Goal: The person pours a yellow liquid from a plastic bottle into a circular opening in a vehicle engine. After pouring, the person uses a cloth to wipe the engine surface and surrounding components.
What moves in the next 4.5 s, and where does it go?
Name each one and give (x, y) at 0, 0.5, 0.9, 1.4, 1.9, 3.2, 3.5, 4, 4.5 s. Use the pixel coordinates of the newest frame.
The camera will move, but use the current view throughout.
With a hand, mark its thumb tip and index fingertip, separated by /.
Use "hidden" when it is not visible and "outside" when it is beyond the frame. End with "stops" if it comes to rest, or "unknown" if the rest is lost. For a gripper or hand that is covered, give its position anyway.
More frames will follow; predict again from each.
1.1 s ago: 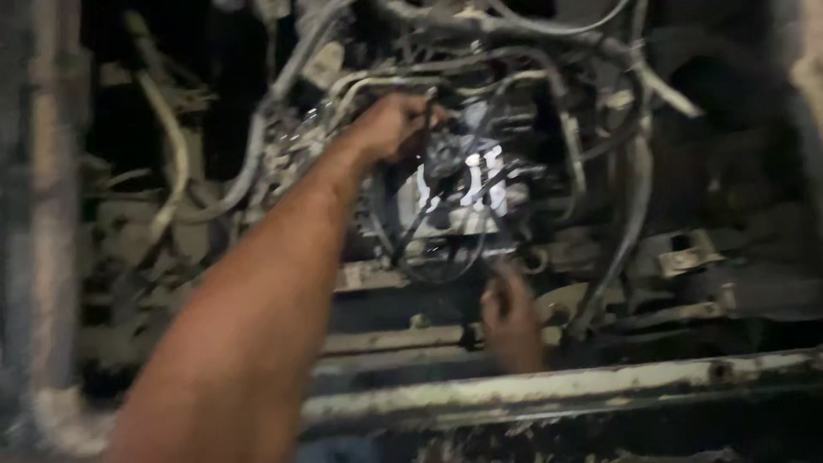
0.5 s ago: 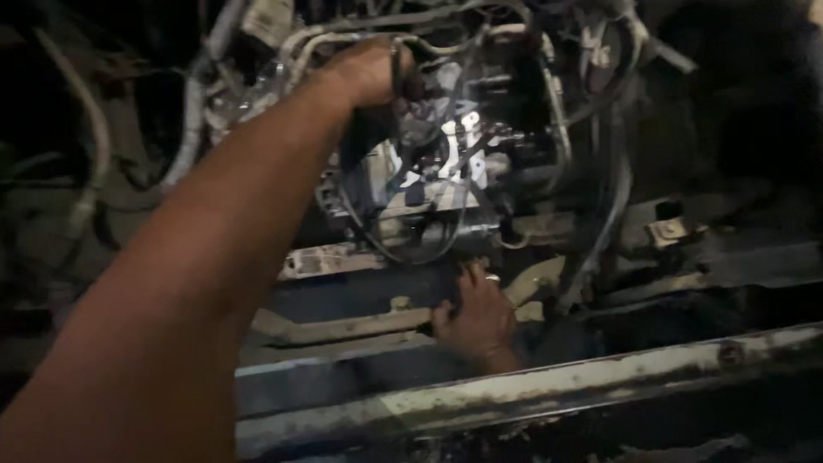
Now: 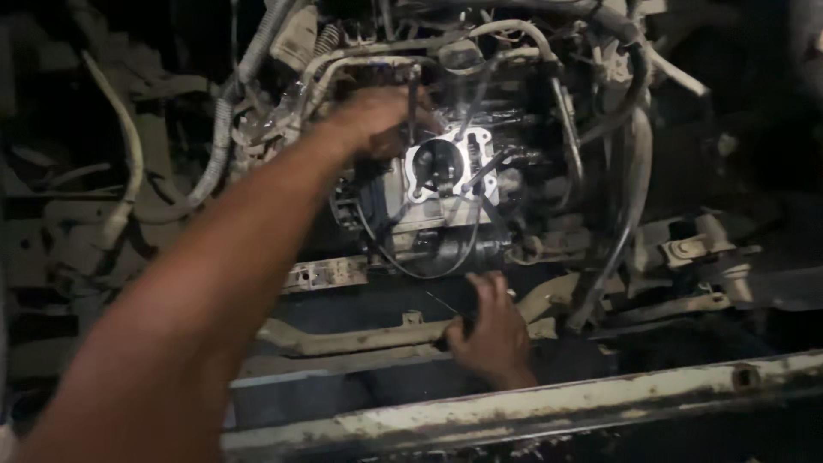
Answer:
grey cloth rag: (426, 125) (421, 119) (413, 127) (429, 125) (433, 113) (410, 216) (422, 239) (580, 168) (508, 197)
left hand: (415, 123)/(428, 116) (405, 136)/(433, 110) (410, 127)/(413, 105) (410, 143)/(446, 127) (396, 131)/(411, 131) (388, 230)/(395, 189) (390, 244)/(395, 228) (497, 66)/(513, 97) (464, 56)/(455, 75)
right hand: (458, 319)/(474, 278) (599, 197)/(584, 133) (464, 70)/(463, 90) (454, 85)/(458, 87) (458, 84)/(461, 88) (456, 84)/(462, 92) (455, 90)/(466, 91) (577, 125)/(559, 107) (499, 166)/(493, 154)

